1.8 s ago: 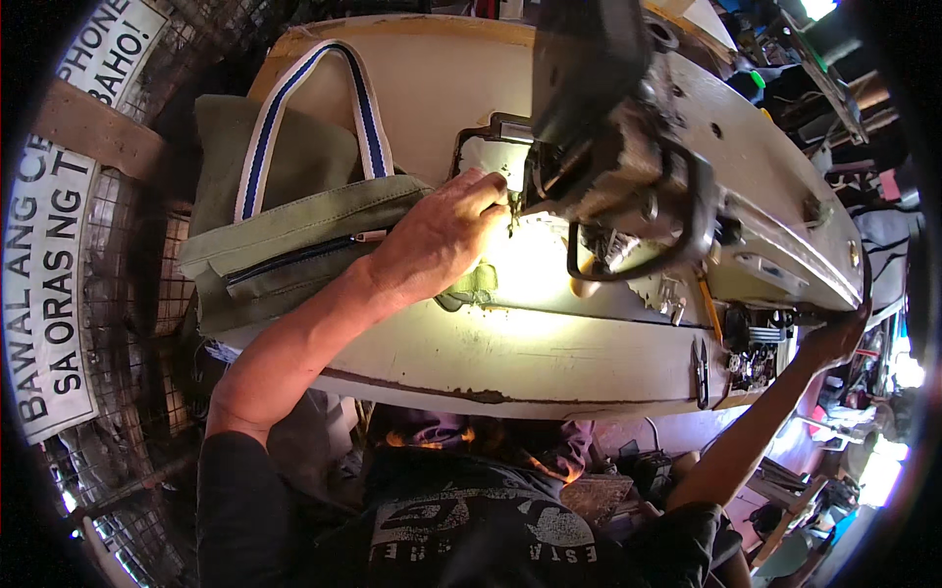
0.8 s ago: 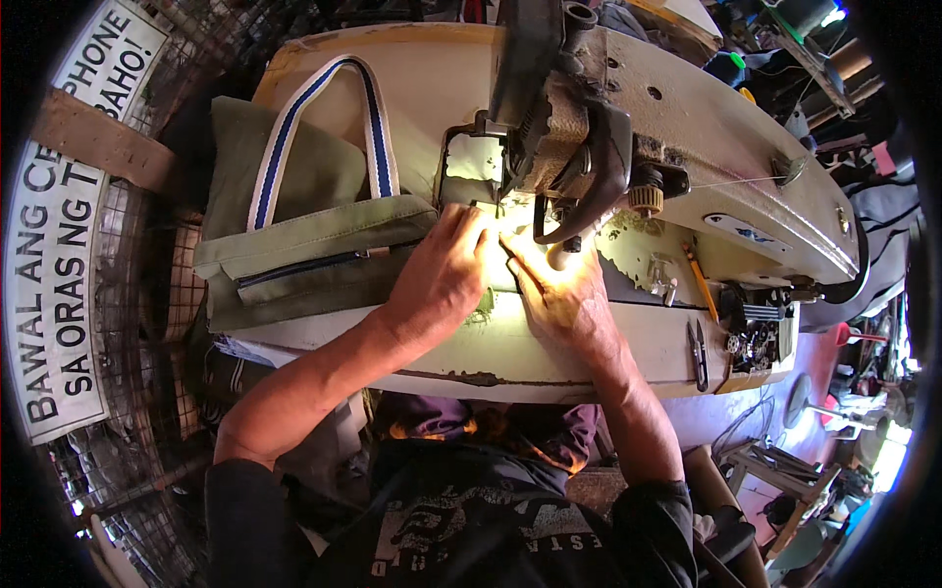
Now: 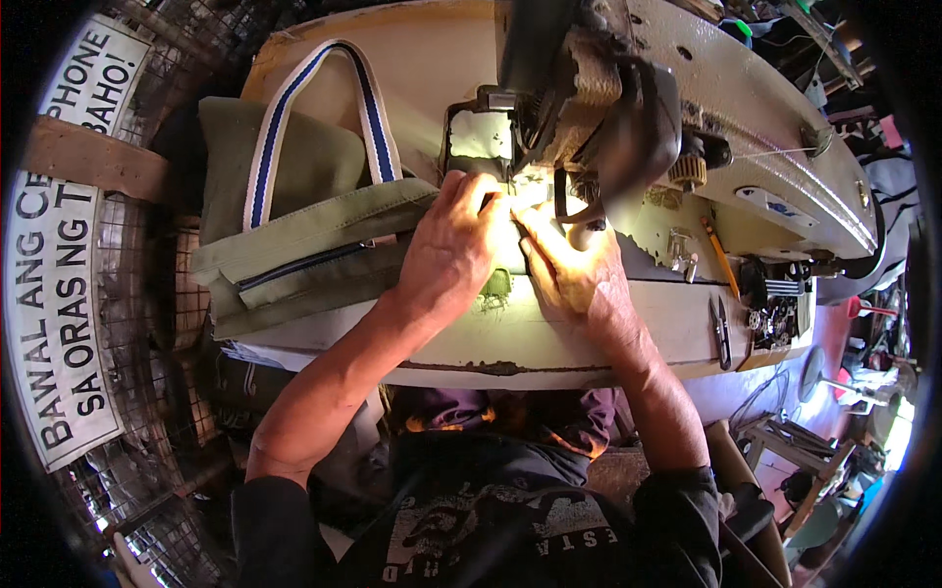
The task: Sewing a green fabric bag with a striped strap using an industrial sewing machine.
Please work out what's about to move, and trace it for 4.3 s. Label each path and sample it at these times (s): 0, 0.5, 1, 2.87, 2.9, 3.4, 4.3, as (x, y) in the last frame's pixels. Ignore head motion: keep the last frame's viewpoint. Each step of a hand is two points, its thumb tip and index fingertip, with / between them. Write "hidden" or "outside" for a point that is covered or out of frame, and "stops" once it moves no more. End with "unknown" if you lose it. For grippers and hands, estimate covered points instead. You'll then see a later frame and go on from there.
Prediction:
green fabric bag with striped straps: (302, 218) (305, 221) (305, 215) (499, 379) (500, 377) (493, 362) (528, 348)
left hand: (490, 237)/(504, 214) (498, 230)/(506, 213) (506, 216)/(504, 201) (491, 301)/(476, 262) (479, 279)/(469, 252) (477, 206)/(497, 197) (496, 233)/(501, 209)
right hand: (538, 246)/(523, 214) (536, 246)/(522, 213) (569, 263)/(565, 239) (518, 241)/(529, 210) (515, 244)/(525, 210) (531, 239)/(514, 215) (560, 236)/(548, 227)

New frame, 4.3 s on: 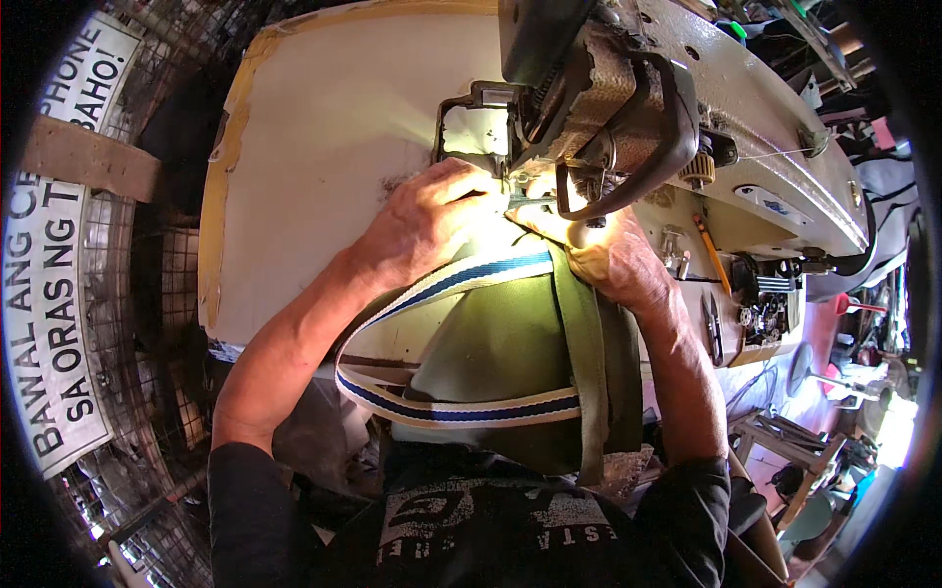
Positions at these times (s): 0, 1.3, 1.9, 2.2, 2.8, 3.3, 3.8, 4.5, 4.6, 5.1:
left hand: (490, 229)/(495, 205) (492, 238)/(497, 215) (491, 236)/(501, 215) (497, 232)/(501, 207) (518, 244)/(506, 206) (509, 229)/(501, 206) (507, 222)/(500, 198) (499, 218)/(503, 185) stops
right hand: (554, 233)/(542, 224) (566, 247)/(563, 236) (558, 229)/(545, 218) (557, 229)/(554, 223) (573, 225)/(569, 221) (884, 194)/(882, 173) (853, 150)/(851, 154) (843, 269)/(851, 254) (844, 269)/(854, 255) (852, 267)/(862, 249)

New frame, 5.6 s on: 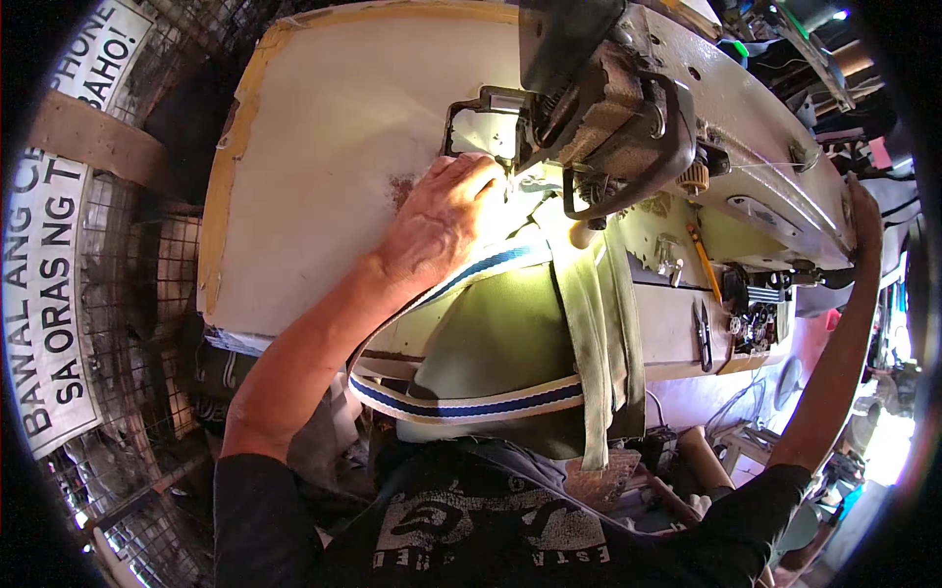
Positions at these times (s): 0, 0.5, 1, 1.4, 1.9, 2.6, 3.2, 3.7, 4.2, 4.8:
green fabric bag with striped straps: (527, 331) (525, 328) (527, 330) (527, 333) (528, 331) (531, 332) (538, 330) (542, 335) (544, 333) (507, 373)
left hand: (521, 231)/(513, 193) (505, 222)/(504, 188) (496, 206)/(505, 186) (489, 198)/(497, 179) (496, 203)/(496, 181) (475, 229)/(466, 192) (511, 399)/(476, 292) (486, 378)/(502, 317) (495, 369)/(520, 320) (455, 386)/(472, 340)
right hand: (852, 183)/(848, 179) (855, 294)/(860, 282) (865, 227)/(865, 212) (855, 248)/(863, 246) (865, 268)/(843, 259) (855, 276)/(838, 263) (857, 223)/(854, 215) (659, 225)/(668, 194) (563, 193)/(544, 160) (538, 194)/(514, 161)

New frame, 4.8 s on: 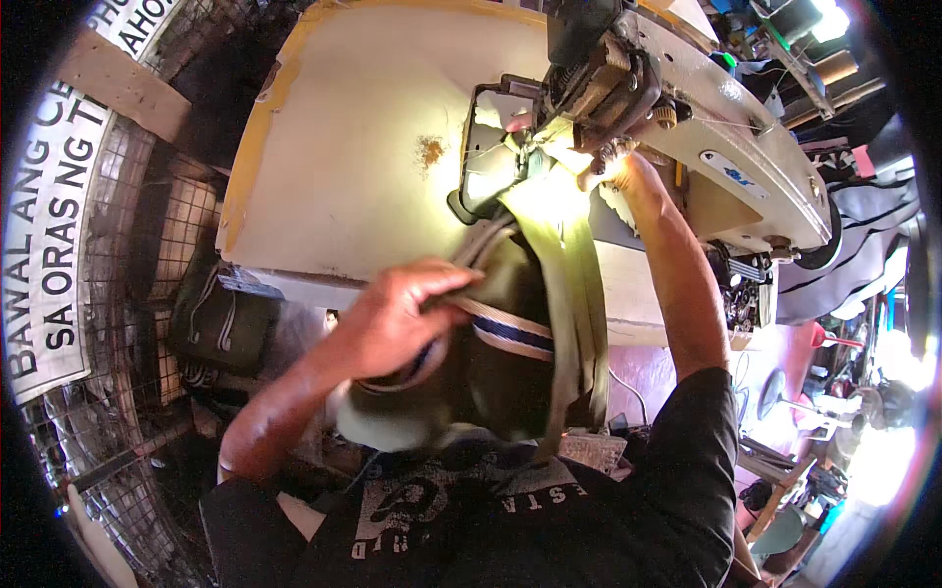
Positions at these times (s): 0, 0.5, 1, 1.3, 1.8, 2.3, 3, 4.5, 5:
green fabric bag with striped straps: (515, 309) (550, 297) (566, 310) (487, 349) (389, 123) (389, 95) (386, 94) (381, 89) (380, 90)
left hand: (467, 320)/(485, 277) (520, 325)/(526, 284) (539, 329)/(549, 292) (400, 329)/(428, 300) (421, 54)/(434, 44) (497, 179)/(512, 162) (491, 182)/(513, 162) (505, 182)/(522, 169) (504, 182)/(518, 165)
right hand: (545, 166)/(526, 137) (531, 144)/(520, 125) (537, 145)/(533, 135) (553, 156)/(554, 152) (556, 188)/(560, 176) (525, 186)/(534, 181) (595, 218)/(598, 211) (544, 220)/(548, 202) (845, 222)/(841, 211)

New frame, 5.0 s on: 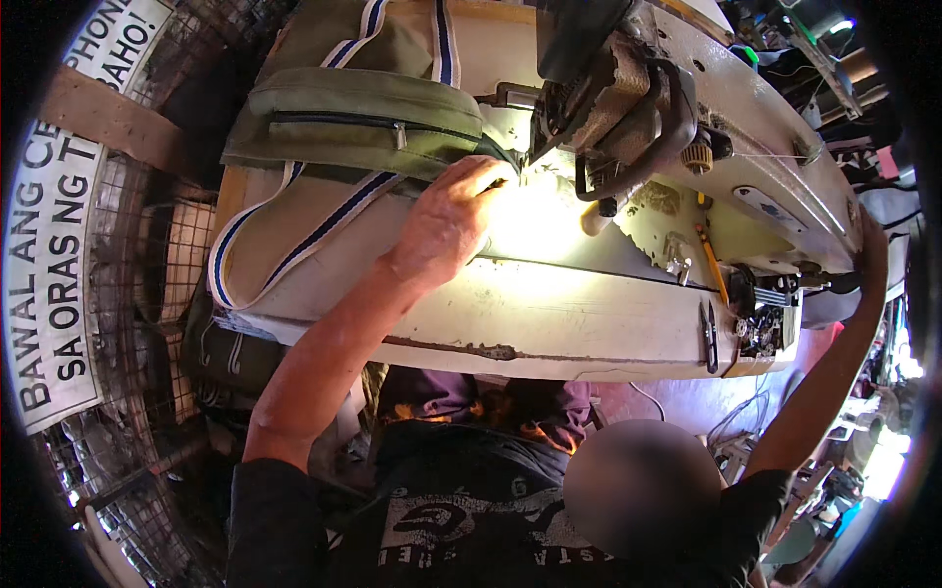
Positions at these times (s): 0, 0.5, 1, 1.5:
right hand: (872, 233)/(868, 219) (886, 227)/(892, 208) (860, 185)/(850, 196) (859, 197)/(860, 186)

